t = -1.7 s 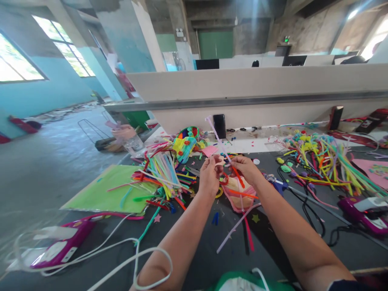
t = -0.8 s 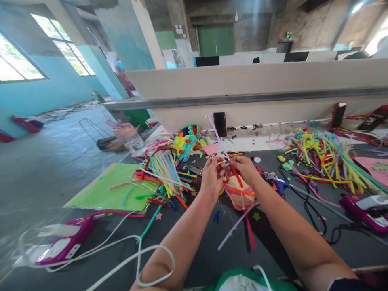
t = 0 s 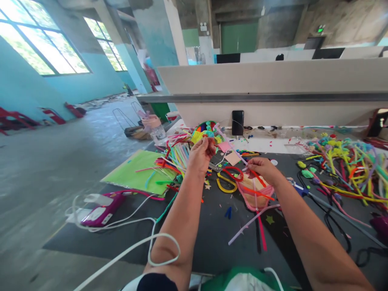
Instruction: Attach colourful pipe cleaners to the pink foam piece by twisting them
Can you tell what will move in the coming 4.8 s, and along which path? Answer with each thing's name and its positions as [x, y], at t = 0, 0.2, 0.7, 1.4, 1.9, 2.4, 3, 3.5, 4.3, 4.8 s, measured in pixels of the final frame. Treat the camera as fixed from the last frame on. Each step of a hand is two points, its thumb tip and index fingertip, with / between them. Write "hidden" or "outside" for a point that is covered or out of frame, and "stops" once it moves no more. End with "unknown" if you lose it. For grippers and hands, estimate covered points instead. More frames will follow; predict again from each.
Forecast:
lilac and orange pipe cleaner piece with thin wire: [238, 155] [237, 155] [239, 158] [237, 164] [236, 165] [236, 164] [236, 164] [237, 166] [253, 138] [247, 138]
left hand: [208, 136]/[212, 140] [210, 138]/[212, 139] [210, 140]/[209, 135] [207, 144]/[214, 135] [207, 145]/[214, 138] [208, 143]/[212, 134] [209, 146]/[213, 136] [208, 148]/[216, 140] [249, 158]/[249, 154] [245, 158]/[243, 155]
right hand: [246, 167]/[247, 168] [246, 167]/[248, 169] [248, 169]/[250, 170] [247, 173]/[249, 174] [248, 173]/[249, 174] [248, 172]/[249, 174] [247, 173]/[249, 174] [248, 175]/[250, 176] [251, 157]/[250, 156] [257, 153]/[253, 152]

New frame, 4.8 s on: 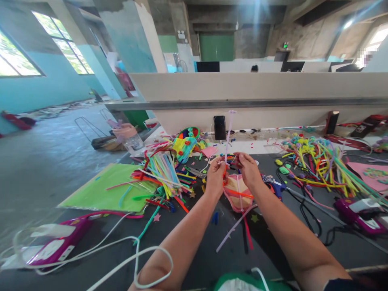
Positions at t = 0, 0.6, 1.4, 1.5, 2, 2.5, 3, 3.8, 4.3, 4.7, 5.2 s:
left hand: [226, 162]/[225, 159] [231, 164]/[228, 169] [232, 162]/[228, 168] [232, 163]/[228, 168] [234, 163]/[229, 170] [231, 162]/[231, 168] [231, 162]/[231, 168] [223, 162]/[219, 159] [223, 164]/[220, 158] stops
right hand: [237, 156]/[234, 155] [239, 157]/[237, 153] [238, 159]/[235, 155] [238, 160]/[235, 156] [238, 159]/[236, 156] [238, 159]/[237, 156] [238, 159]/[238, 157] [232, 160]/[227, 163] [231, 161]/[230, 153] [232, 163]/[239, 149] [233, 163]/[236, 151]

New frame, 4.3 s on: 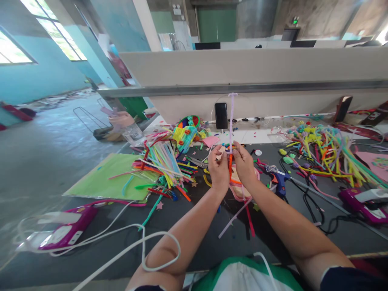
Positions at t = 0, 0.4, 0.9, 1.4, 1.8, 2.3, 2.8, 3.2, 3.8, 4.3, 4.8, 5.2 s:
lilac and orange pipe cleaner piece with thin wire: [231, 133] [230, 135] [230, 135] [230, 136] [232, 131] [232, 130] [228, 130] [226, 130] [226, 130] [225, 131] [225, 130] [196, 158]
left hand: [225, 153]/[222, 147] [227, 154]/[221, 146] [226, 155]/[222, 147] [227, 155]/[223, 147] [222, 151]/[223, 147] [229, 156]/[230, 151] [225, 152]/[223, 144] [223, 151]/[221, 149] [223, 151]/[221, 151] [223, 151]/[222, 152] [220, 151]/[219, 147] [209, 144]/[213, 142]
right hand: [233, 150]/[232, 142] [235, 152]/[242, 138] [235, 153]/[239, 140] [236, 153]/[238, 141] [236, 152]/[240, 140] [228, 153]/[240, 135] [228, 154]/[244, 136] [228, 154]/[244, 135] [227, 154]/[242, 135] [228, 153]/[243, 136] [227, 154]/[241, 137] [207, 179]/[218, 149]

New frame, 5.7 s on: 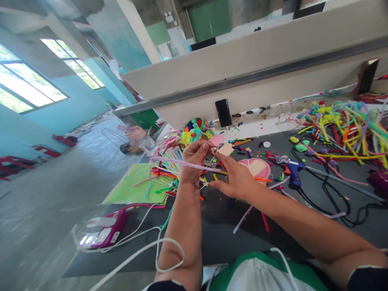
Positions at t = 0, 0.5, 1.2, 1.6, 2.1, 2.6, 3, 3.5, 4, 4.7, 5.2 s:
lilac and orange pipe cleaner piece with thin wire: [192, 165] [189, 163] [192, 166] [210, 141] [226, 129] [224, 127] [218, 129] [204, 149] [202, 156] [200, 160] [200, 159]
left hand: [209, 145]/[212, 146] [210, 144]/[211, 146] [205, 143]/[208, 145] [204, 139]/[209, 138] [222, 146]/[221, 144] [230, 150]/[229, 148] [228, 156]/[230, 148] [220, 151]/[222, 146] [220, 150]/[221, 148] [218, 151]/[216, 147] [219, 151]/[216, 148]
right hand: [210, 184]/[215, 154] [210, 184]/[213, 155] [210, 185]/[213, 156] [219, 166]/[230, 140] [234, 153]/[239, 137] [235, 152]/[239, 143] [232, 154]/[236, 146] [227, 156]/[225, 161] [227, 159]/[224, 161] [225, 163]/[218, 159] [225, 162]/[217, 160]

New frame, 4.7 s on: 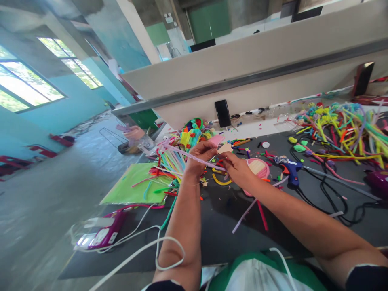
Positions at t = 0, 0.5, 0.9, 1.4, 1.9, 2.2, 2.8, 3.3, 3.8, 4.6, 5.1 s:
lilac and orange pipe cleaner piece with thin wire: [199, 160] [199, 159] [200, 160] [201, 159] [219, 133] [220, 131] [205, 151] [201, 157] [203, 158] [217, 132] [223, 131]
right hand: [224, 163]/[218, 159] [224, 162]/[217, 160] [225, 163]/[217, 160] [227, 160]/[221, 155] [237, 150]/[237, 143] [236, 147]/[237, 142] [225, 158]/[221, 159] [227, 161]/[219, 158] [227, 162]/[218, 157] [233, 153]/[235, 145] [234, 150]/[237, 143]

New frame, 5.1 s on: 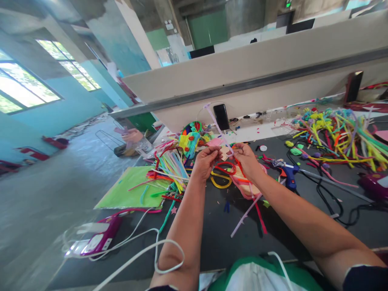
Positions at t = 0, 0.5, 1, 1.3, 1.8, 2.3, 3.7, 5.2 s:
lilac and orange pipe cleaner piece with thin wire: [222, 135] [221, 135] [220, 136] [218, 139] [223, 143] [225, 141] [231, 145] [242, 165]
left hand: [219, 152]/[219, 149] [216, 148]/[217, 148] [232, 154]/[233, 149] [232, 154]/[231, 151] [233, 154]/[232, 154] [236, 156]/[236, 150] [234, 152]/[221, 146] [241, 159]/[239, 160]
right hand: [233, 153]/[235, 147] [231, 155]/[236, 146] [232, 158]/[236, 150] [229, 164]/[230, 155] [238, 145]/[238, 145] [244, 140]/[243, 143] [248, 140]/[246, 146] [241, 146]/[241, 152]

